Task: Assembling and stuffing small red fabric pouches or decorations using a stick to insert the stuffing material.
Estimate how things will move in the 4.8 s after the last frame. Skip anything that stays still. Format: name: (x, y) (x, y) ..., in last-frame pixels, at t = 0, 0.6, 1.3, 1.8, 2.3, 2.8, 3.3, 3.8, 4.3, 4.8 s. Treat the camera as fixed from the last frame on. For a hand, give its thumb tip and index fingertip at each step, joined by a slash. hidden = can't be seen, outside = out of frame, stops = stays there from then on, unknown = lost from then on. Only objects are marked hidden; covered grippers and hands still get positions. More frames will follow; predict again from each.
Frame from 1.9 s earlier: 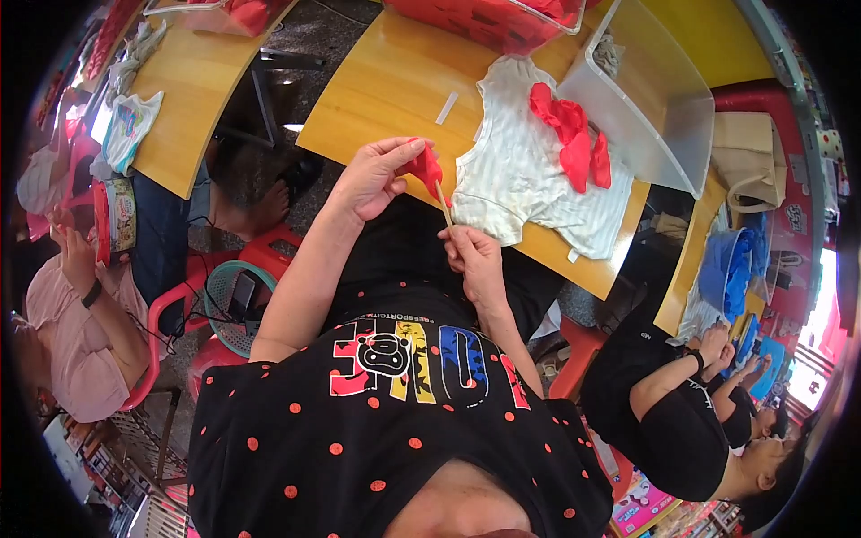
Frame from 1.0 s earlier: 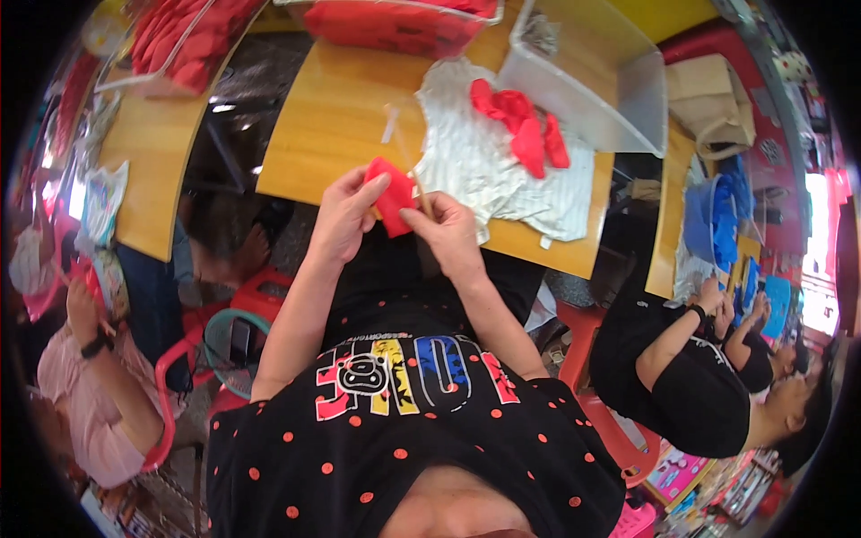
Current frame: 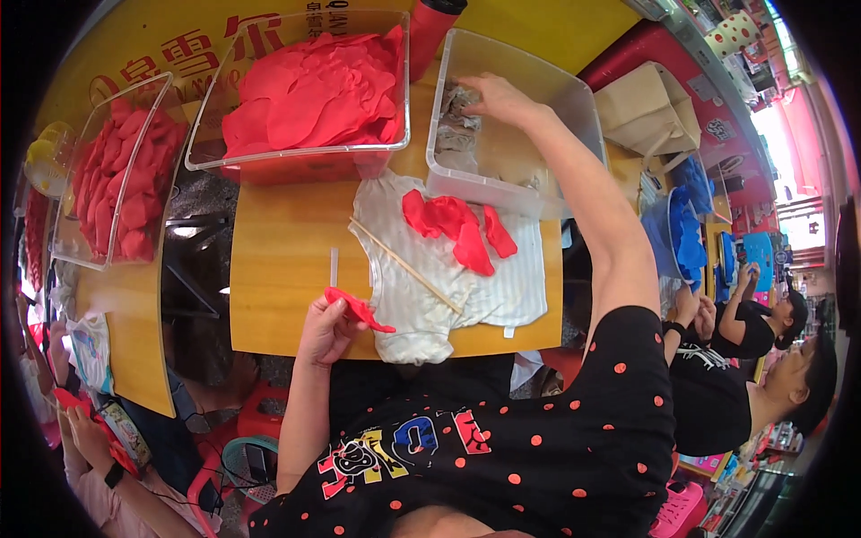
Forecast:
red fabric pouch: (358, 309) (358, 309) (348, 301) (349, 296) (362, 305) (436, 392) (430, 460) (419, 430) (428, 412) (422, 431)
crumpled beige cloth: (461, 105) (516, 111) (508, 267) (508, 271) (486, 279) (446, 361) (440, 439) (479, 367) (450, 396) (438, 417)
left hand: (339, 300)/(350, 300) (339, 297)/(353, 300) (327, 288)/(344, 289) (328, 284)/(345, 285) (347, 293)/(361, 290) (436, 392)/(439, 381) (435, 458)/(433, 454) (420, 429)/(425, 418) (431, 407)/(427, 399) (423, 425)/(427, 418)
right hand: (471, 104)/(463, 79) (525, 119)/(514, 98) (537, 278)/(538, 259) (531, 265)/(530, 256) (503, 292)/(500, 265) (456, 382)/(460, 358) (440, 428)/(424, 419) (482, 358)/(479, 350) (447, 402)/(441, 383) (440, 393)/(425, 389)

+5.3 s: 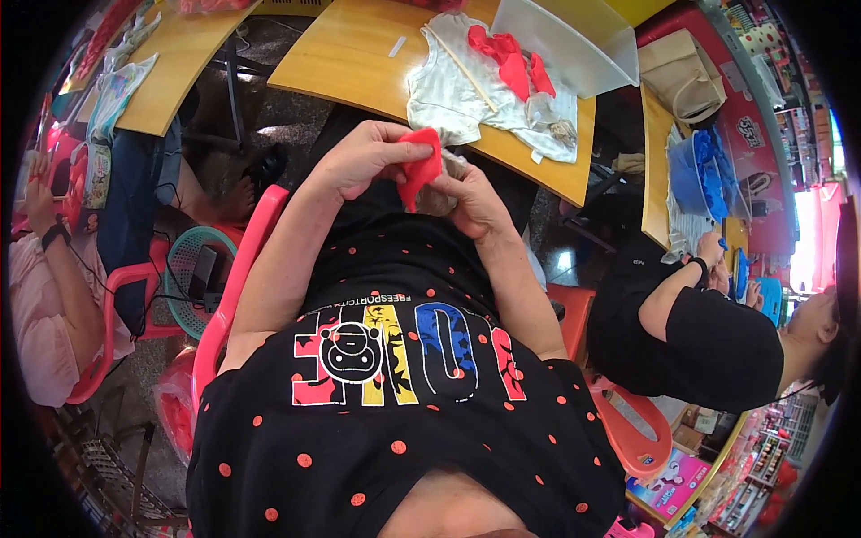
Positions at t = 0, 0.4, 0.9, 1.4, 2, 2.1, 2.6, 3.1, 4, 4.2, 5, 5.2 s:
red fabric pouch: (420, 164) (410, 142) (413, 146) (416, 154) (418, 153) (419, 152) (428, 150) (424, 145) (416, 142) stops
crumpled beige cloth: (441, 186) (459, 171) (451, 179) (447, 177) (449, 182) (450, 180) (464, 173) (449, 174) (440, 169) (442, 172) (436, 168) (435, 175)
left hand: (426, 147)/(429, 150) (407, 117)/(415, 125) (415, 123)/(424, 130) (420, 136)/(427, 143) (426, 146)/(428, 145) (429, 146)/(430, 147) (438, 158)/(438, 161) (433, 151)/(434, 155) (426, 149)/(427, 153) (428, 149)/(432, 144) (425, 149)/(427, 146) (426, 153)/(430, 154)
right hand: (432, 174)/(425, 159) (458, 159)/(456, 145) (441, 168)/(441, 158) (438, 168)/(441, 164) (440, 162)/(435, 160) (437, 163)/(435, 160) (450, 156)/(448, 151) (447, 154)/(447, 147) (442, 156)/(436, 147) (442, 157)/(438, 150) (446, 152)/(442, 146) (439, 158)/(438, 151)

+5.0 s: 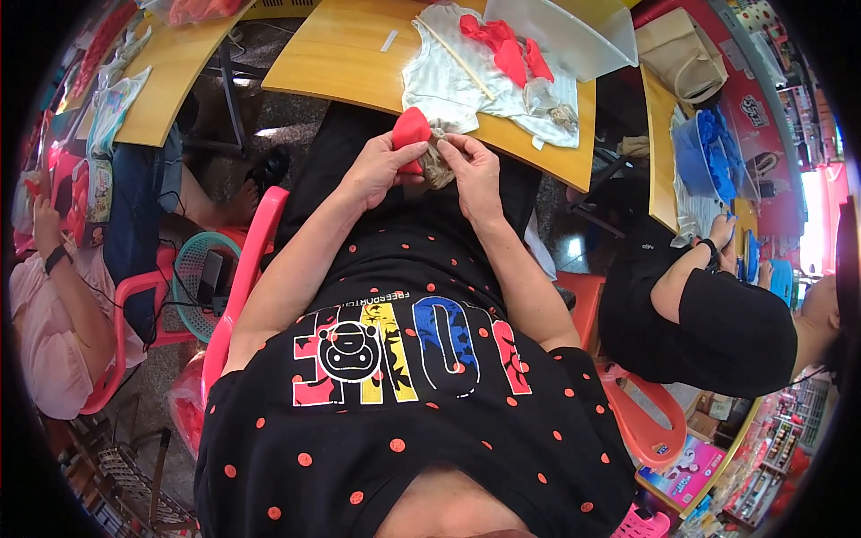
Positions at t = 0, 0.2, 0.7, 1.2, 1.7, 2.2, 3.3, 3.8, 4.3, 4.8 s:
red fabric pouch: (410, 136) (413, 139) (414, 150) (423, 151) (427, 157) (415, 152) (416, 154) (408, 149) (414, 149) (421, 167)
crumpled beige cloth: (436, 160) (435, 167) (437, 179) (437, 176) (436, 186) (425, 171) (413, 182) (401, 177) (430, 162) (441, 144)
left hand: (423, 141)/(426, 138) (425, 145)/(430, 145) (429, 158)/(432, 161) (433, 151)/(439, 168) (425, 143)/(436, 163) (415, 141)/(431, 154) (421, 163)/(425, 168) (408, 154)/(416, 161) (399, 132)/(430, 141) (431, 154)/(433, 143)
right hand: (445, 142)/(441, 137) (438, 149)/(437, 143) (434, 157)/(434, 152) (438, 149)/(443, 147) (438, 148)/(442, 146) (450, 147)/(445, 134) (433, 163)/(432, 155) (430, 172)/(424, 156) (441, 158)/(436, 150) (442, 152)/(438, 140)

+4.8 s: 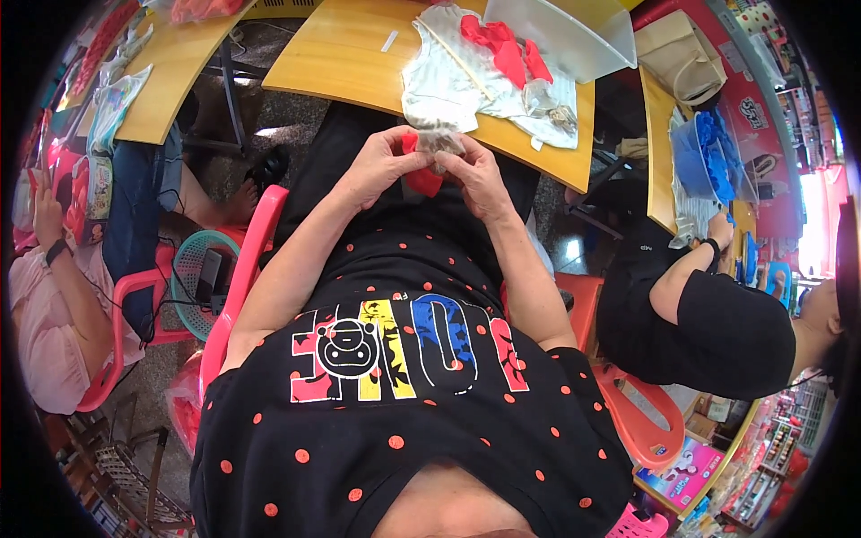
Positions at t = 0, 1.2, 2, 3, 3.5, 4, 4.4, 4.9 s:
red fabric pouch: (420, 167) (411, 154) (415, 145) (422, 142) (423, 138) (413, 142) (412, 139) (410, 147)
crumpled beige cloth: (440, 144) (429, 167) (442, 159) (444, 156) (449, 151) (435, 155) (432, 161) (428, 165)
left hand: (430, 154)/(432, 143) (415, 135)/(420, 134) (418, 132)/(427, 132) (425, 132)/(438, 137) (421, 130)/(430, 128) (410, 127)/(421, 124) (411, 126)/(421, 124) (416, 131)/(427, 130)
right hand: (441, 152)/(437, 140) (430, 172)/(425, 167) (429, 157)/(429, 151) (430, 156)/(431, 157) (442, 144)/(441, 135) (442, 144)/(443, 132) (437, 147)/(437, 141) (429, 152)/(429, 142)

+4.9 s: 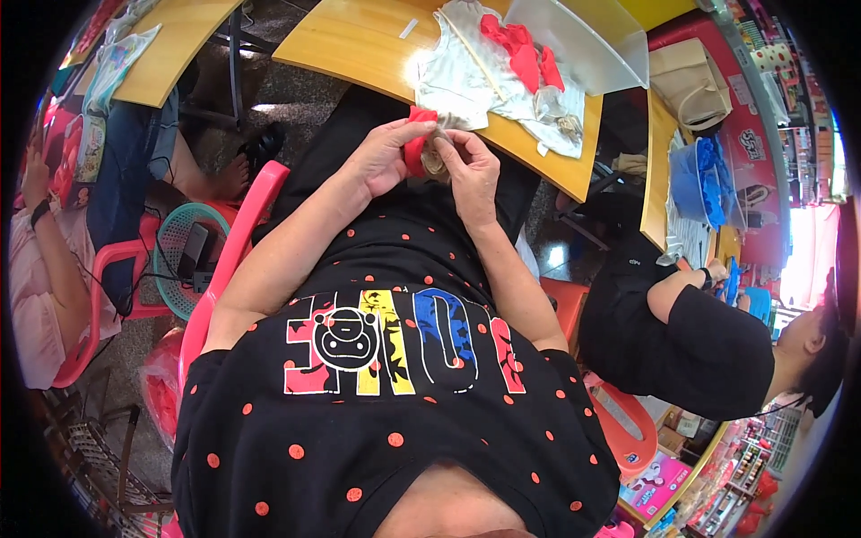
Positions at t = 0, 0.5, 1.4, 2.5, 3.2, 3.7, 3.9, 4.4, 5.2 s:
crumpled beige cloth: (435, 157) (429, 162) (433, 163) (437, 147) (442, 147) (443, 134) (440, 147) stops
right hand: (438, 144)/(438, 134) (435, 152)/(439, 143) (439, 143)/(445, 142) (447, 135)/(448, 119) (441, 146)/(442, 139) (443, 142)/(450, 131) (434, 155)/(440, 147) (444, 140)/(435, 132) (442, 140)/(439, 135)

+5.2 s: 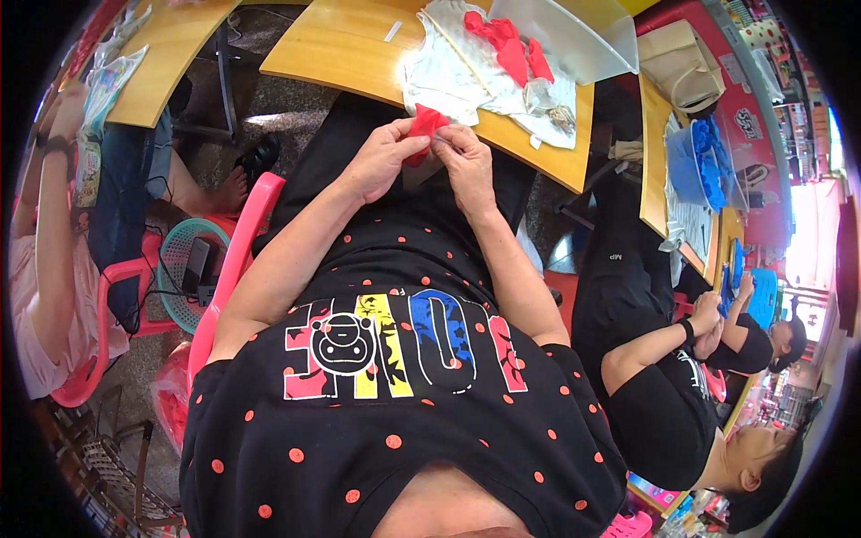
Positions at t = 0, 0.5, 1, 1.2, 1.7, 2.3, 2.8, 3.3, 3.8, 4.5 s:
red fabric pouch: (424, 130) (423, 135) (424, 137) (428, 139) (414, 138) (407, 136) (400, 134) (411, 129) stops
crumpled beige cloth: (436, 145) (435, 148) (445, 143) (450, 139) (432, 137) (425, 136) (414, 139) (420, 139) (422, 126) (409, 134)
left hand: (428, 135)/(437, 125) (424, 135)/(433, 128) (427, 146)/(433, 130) (432, 153)/(435, 131) (411, 123)/(421, 121) (405, 122)/(414, 120) (404, 123)/(410, 122) (415, 121)/(424, 119) (416, 128)/(423, 111) (417, 132)/(425, 119)
right hand: (434, 141)/(431, 136) (431, 143)/(431, 137) (436, 143)/(444, 132) (444, 140)/(453, 130) (433, 139)/(437, 132) (429, 145)/(437, 134) (416, 150)/(416, 140) (427, 140)/(418, 131) (429, 141)/(434, 126) (418, 150)/(421, 138)

